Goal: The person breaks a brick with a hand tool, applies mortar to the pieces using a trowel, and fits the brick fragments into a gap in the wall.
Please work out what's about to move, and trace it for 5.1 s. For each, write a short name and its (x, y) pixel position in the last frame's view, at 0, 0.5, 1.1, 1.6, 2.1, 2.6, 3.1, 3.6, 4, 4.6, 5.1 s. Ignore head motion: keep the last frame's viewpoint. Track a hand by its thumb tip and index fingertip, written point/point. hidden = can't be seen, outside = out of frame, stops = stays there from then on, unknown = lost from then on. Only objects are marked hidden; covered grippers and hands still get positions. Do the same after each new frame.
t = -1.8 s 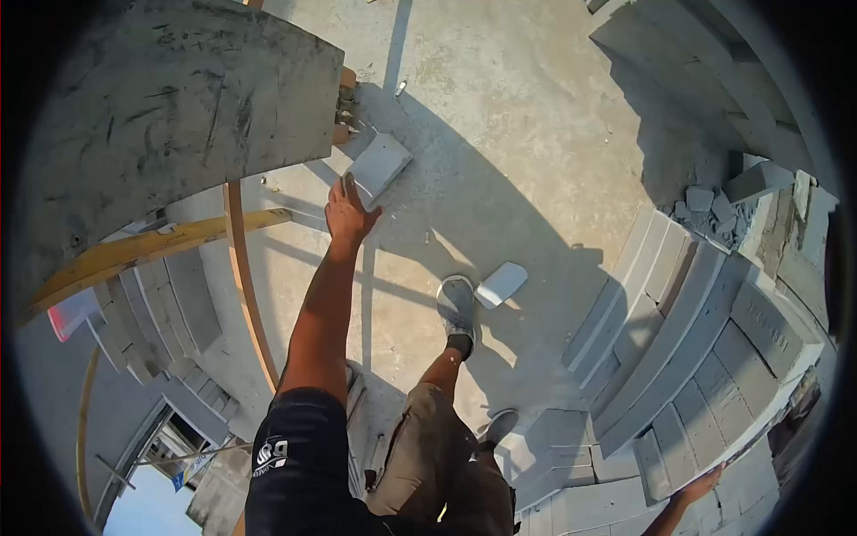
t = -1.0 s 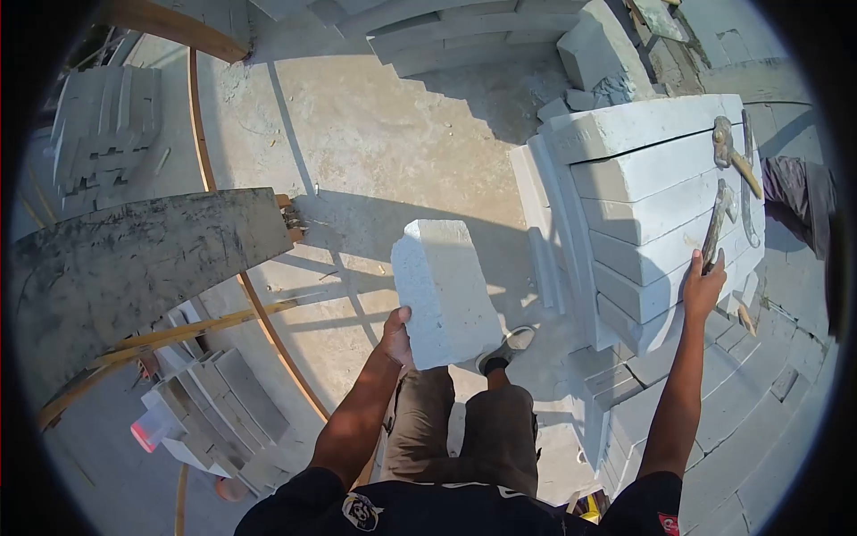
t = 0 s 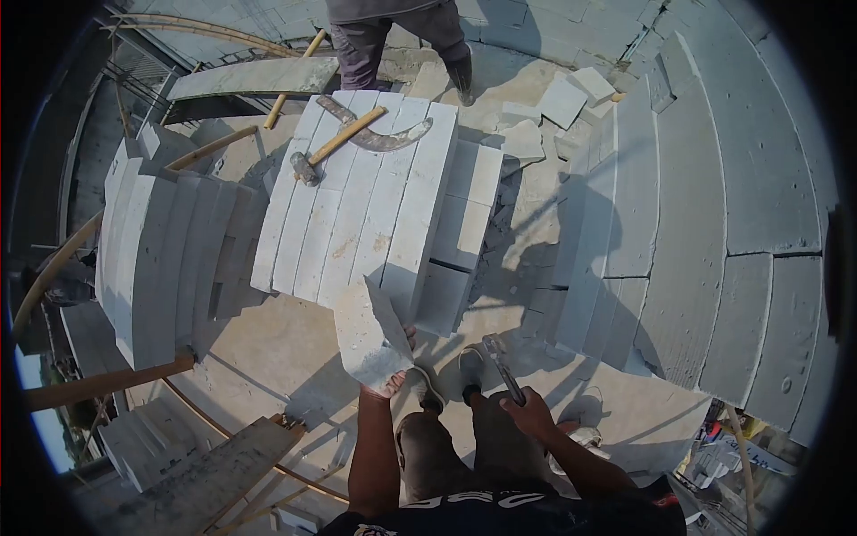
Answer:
light grey concrete brick: (371, 335) (384, 346) (360, 300) (366, 286) (364, 289) (372, 289) stops
metal hatchet: (502, 366) (445, 364) (435, 359) (394, 334) (386, 328) (366, 331) (337, 289) (322, 279) (342, 289) (344, 308) (355, 301)
left hand: (358, 336)/(397, 325) (369, 350)/(383, 338) (337, 301)/(339, 297) (342, 303)/(348, 296) (341, 307)/(344, 299) (340, 311)/(347, 300) (342, 307)/(349, 301) (352, 306)/(354, 301) (341, 307)/(350, 302) stops
right hand: (501, 402)/(518, 404) (446, 398)/(462, 402) (426, 401)/(437, 397) (398, 391)/(412, 385) (396, 381)/(413, 380) (370, 403)/(383, 382) (343, 369)/(353, 355) (337, 337)/(350, 329) (351, 359)/(364, 350) (366, 366)/(383, 357) (363, 368)/(374, 361)

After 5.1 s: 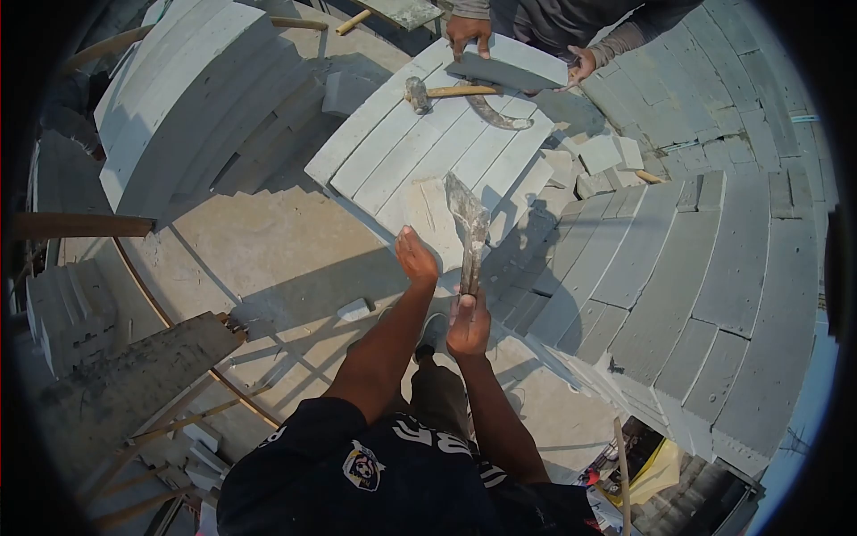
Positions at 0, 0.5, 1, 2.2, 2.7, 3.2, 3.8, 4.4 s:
metal hatchet: (473, 233) (435, 207) (436, 196) (485, 261) (460, 276) (467, 264) (463, 274) (480, 255)
left hand: (408, 230)/(409, 228) (427, 231)/(410, 224) (434, 231)/(409, 224) (410, 225)/(410, 226) stops
right hand: (464, 290)/(455, 288) (449, 251)/(446, 251) (442, 243)/(444, 250) (477, 316)/(467, 314) (476, 328)/(467, 326) (473, 320)/(468, 323) (478, 332)/(471, 328) (478, 314)/(467, 316)

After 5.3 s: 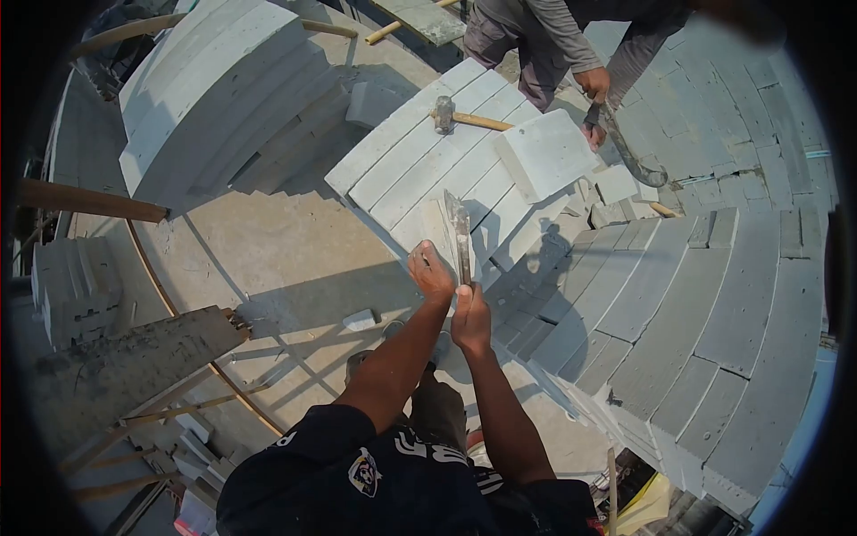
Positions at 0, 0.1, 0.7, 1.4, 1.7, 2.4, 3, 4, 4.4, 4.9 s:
light grey concrete brick: (441, 237) (442, 234) (450, 236) (446, 236) (446, 233) (449, 231) (453, 238) (453, 230) (449, 227) (457, 242)
metal hatchet: (461, 239) (458, 235) (494, 210) (477, 241) (466, 248) (474, 275) (508, 303) (504, 350) (523, 379) (527, 351)
left hand: (428, 245)/(426, 244) (429, 246)/(426, 247) (430, 243)/(425, 243) (431, 242)/(427, 242) (431, 242)/(425, 243) (431, 240)/(425, 242) (430, 240)/(426, 243) (474, 254)/(425, 239) (483, 261)/(421, 233) (477, 216)/(423, 226)
right hand: (471, 296)/(463, 292) (464, 286)/(461, 291) (480, 273)/(466, 276) (478, 297)/(469, 302) (474, 298)/(472, 307) (484, 328)/(476, 330) (500, 354)/(483, 351) (504, 393)/(490, 399) (520, 416)/(505, 422) (525, 391)/(511, 396)

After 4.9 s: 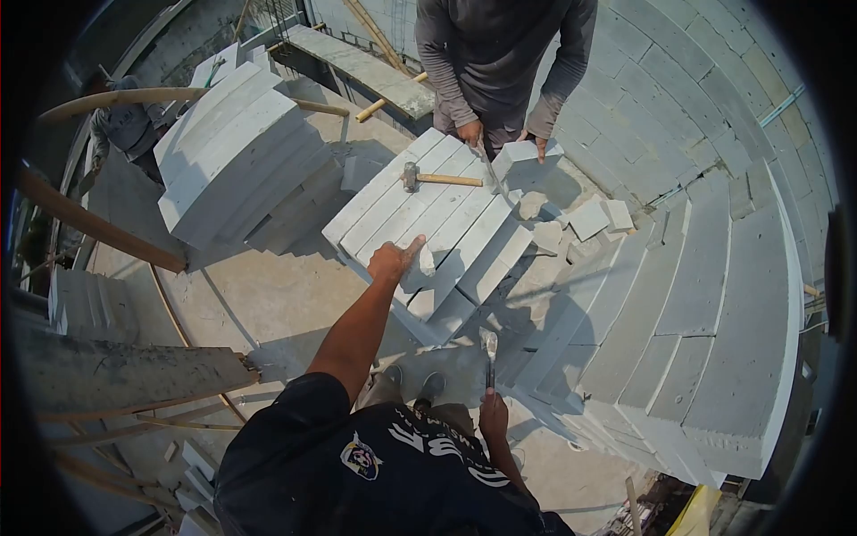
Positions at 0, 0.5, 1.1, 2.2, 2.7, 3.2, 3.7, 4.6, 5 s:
light grey concrete brick: (416, 267) (417, 262) (418, 265) (414, 275) (417, 270) (415, 267) (416, 265) (398, 277) (393, 280)
metal hatchet: (490, 356) (449, 275) (433, 254) (423, 274) (425, 273) (424, 258) (439, 254) (469, 280) (473, 294)
left hand: (426, 243)/(392, 259) (380, 236)/(404, 249) (385, 241)/(401, 248) (384, 241)/(395, 244) (386, 245)/(398, 249) (384, 236)/(400, 243) (384, 240)/(399, 247) (372, 247)/(383, 256) (362, 250)/(383, 262)
right hand: (491, 391)/(483, 401) (468, 321)/(462, 329) (436, 306)/(434, 317) (440, 314)/(441, 321) (440, 318)/(441, 328) (434, 305)/(437, 311) (445, 307)/(435, 311) (473, 322)/(463, 333) (473, 326)/(467, 345)

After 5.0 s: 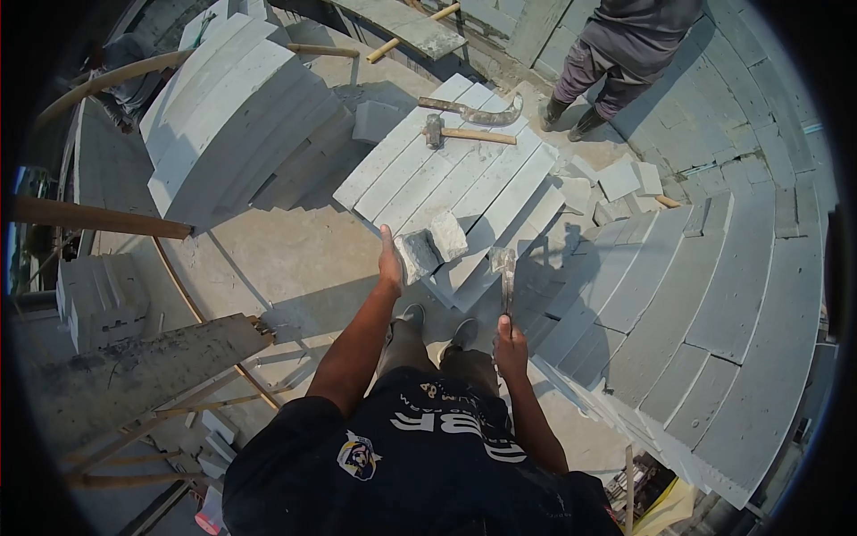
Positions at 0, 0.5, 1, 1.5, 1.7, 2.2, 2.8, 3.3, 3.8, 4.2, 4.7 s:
light grey concrete brick: (415, 255) (391, 246) (416, 205) (394, 203) stops
metal hatchet: (506, 279) (501, 283) (502, 313) (506, 323) (508, 319) (508, 315) (476, 274) (470, 220) (444, 229) (436, 250) (438, 249)
long broken brick fragment: (447, 236) (447, 236) (447, 236) (447, 236) (451, 237) (448, 246) (437, 254) (425, 251) stops
left hand: (380, 226)/(404, 234) (375, 222)/(395, 222) (438, 209)/(403, 193) (446, 227)/(432, 187) (453, 263)/(459, 215) (427, 259)/(413, 258) (443, 284)/(438, 287) (432, 276)/(433, 275) (425, 272)/(436, 281) stops
right hand: (505, 317)/(496, 333) (498, 320)/(494, 335) (497, 345)/(493, 361) (499, 355)/(495, 370) (501, 350)/(495, 367) (500, 345)/(494, 362) (486, 306)/(477, 325) (466, 280)/(450, 286) (455, 276)/(448, 289) (445, 289)/(445, 300) (441, 297)/(441, 300)

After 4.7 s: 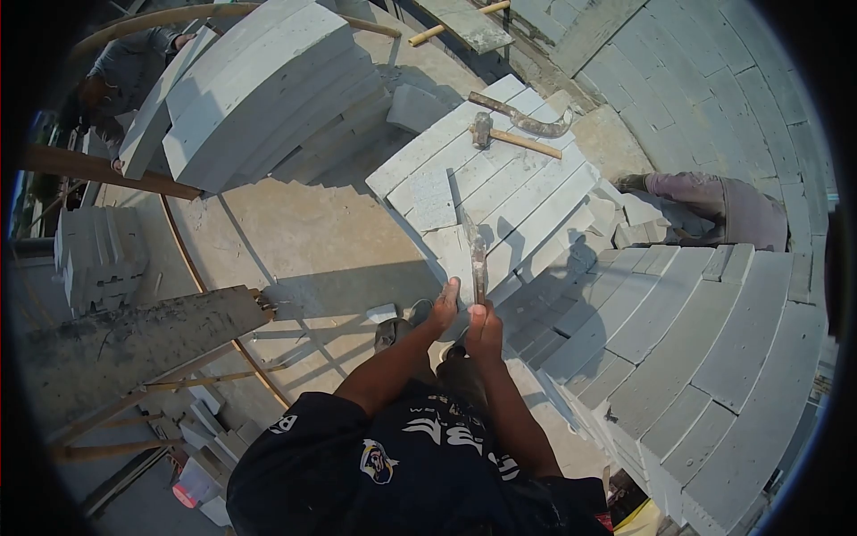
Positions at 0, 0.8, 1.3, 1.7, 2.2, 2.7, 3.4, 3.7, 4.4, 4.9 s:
light grey concrete brick: (431, 200) (431, 200) (431, 200) (431, 200) (431, 200) (436, 193) (496, 303) (519, 446) (508, 511) (560, 518)
metal hatchet: (477, 257) (491, 253) (531, 242) (523, 175) (517, 189) (517, 189) (517, 189) (517, 189) (517, 189) hidden
long broken brick fragment: (451, 256) (447, 257) (449, 259) (450, 265) (483, 231) (488, 227) (488, 227) (488, 227) (488, 227) hidden
small broken brick fragment: hidden (511, 241) (511, 241) (511, 241) (528, 255) (564, 341) (541, 434) (551, 514) outside outside
left hand: (451, 280)/(458, 281) (452, 280)/(457, 281) (465, 280)/(452, 272) (457, 293)/(454, 286) (482, 253)/(473, 238) (460, 209)/(423, 184) (496, 296)/(530, 299) (529, 448)/(548, 453) (537, 516)/(517, 525) (584, 523)/(558, 534)
right hand: (479, 312)/(474, 312) (495, 290)/(485, 306) (522, 271)/(525, 283) (526, 217)/(541, 205) (514, 271)/(533, 259) (557, 344)/(569, 356) (542, 442)/(542, 430) (543, 514)/(556, 496) outside/(521, 534) outside

